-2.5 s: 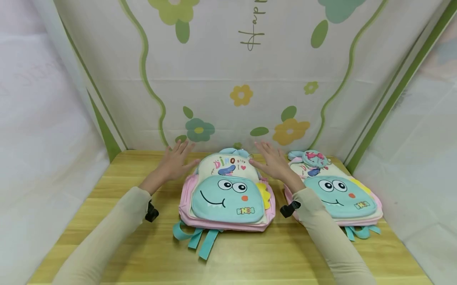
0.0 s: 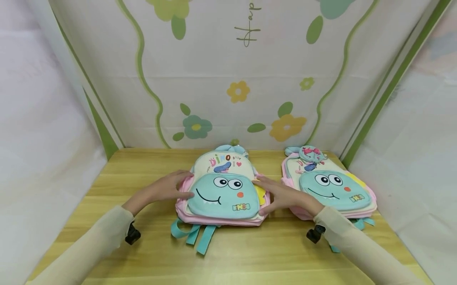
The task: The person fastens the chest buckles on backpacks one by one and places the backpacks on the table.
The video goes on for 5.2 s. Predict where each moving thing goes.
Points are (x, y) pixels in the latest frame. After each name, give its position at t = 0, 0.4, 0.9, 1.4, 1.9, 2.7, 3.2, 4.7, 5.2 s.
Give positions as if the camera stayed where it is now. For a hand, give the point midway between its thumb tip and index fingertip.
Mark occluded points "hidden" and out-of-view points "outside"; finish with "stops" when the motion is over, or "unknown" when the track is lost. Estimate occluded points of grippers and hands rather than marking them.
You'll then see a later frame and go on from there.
pink and teal dinosaur backpack: (224, 188) (210, 187) (197, 186) (195, 184) (195, 185) (196, 184) (195, 184) stops
left hand: (192, 185) (178, 185) (166, 183) (163, 184) (162, 184) (167, 188) stops

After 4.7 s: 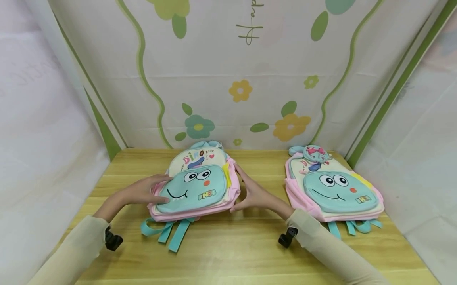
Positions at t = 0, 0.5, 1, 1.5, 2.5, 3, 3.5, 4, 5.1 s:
pink and teal dinosaur backpack: (196, 183) (195, 182) (196, 182) (197, 182) (205, 179) (213, 173) (217, 169) (209, 169) (198, 170)
left hand: (168, 190) (168, 191) (169, 191) (171, 194) (183, 195) (194, 192) (206, 191) (207, 192) (174, 147)
right hand: (232, 187) (231, 182) (230, 181) (229, 176) (221, 156) (221, 149) (212, 145) (198, 147) (183, 152)

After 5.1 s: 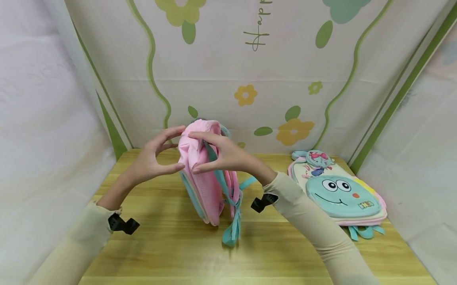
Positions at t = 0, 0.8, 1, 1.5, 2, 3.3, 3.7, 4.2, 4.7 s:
pink and teal dinosaur backpack: (204, 171) (198, 169) (194, 169) (188, 169) (183, 170) (181, 180) (180, 181) (184, 184) (189, 185)
left hand: (182, 148) (173, 152) (170, 152) (158, 153) (149, 157) (139, 178) (140, 181) (143, 188) (148, 195)
right hand: (191, 154) (192, 158) (197, 161) (217, 166) (232, 173) (219, 198) (220, 201) (223, 201) (226, 201)

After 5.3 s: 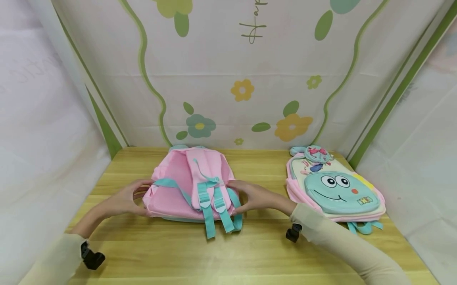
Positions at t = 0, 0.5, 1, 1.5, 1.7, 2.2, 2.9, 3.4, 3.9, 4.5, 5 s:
left hand: (151, 199) (158, 198) (160, 196) (161, 197) (161, 196) (160, 196) (167, 167) (210, 158) (224, 166) (221, 176) (220, 181)

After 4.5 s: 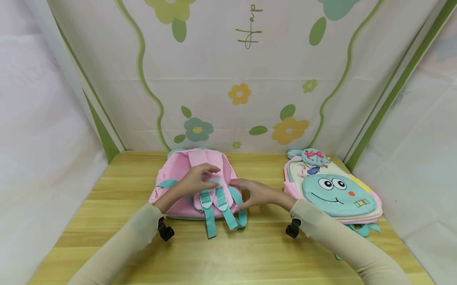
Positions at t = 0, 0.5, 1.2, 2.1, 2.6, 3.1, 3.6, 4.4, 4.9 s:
left hand: (218, 179) (217, 184) (215, 185) (191, 179) (192, 182) (193, 183) (196, 185) stops

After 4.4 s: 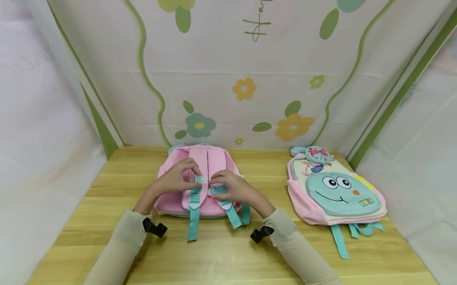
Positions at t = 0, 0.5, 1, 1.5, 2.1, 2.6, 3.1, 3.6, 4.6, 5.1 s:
right hand: (210, 192) (209, 196) (209, 198) (209, 197) (212, 197) (215, 195) (217, 192) (217, 188) (217, 179) (216, 180)

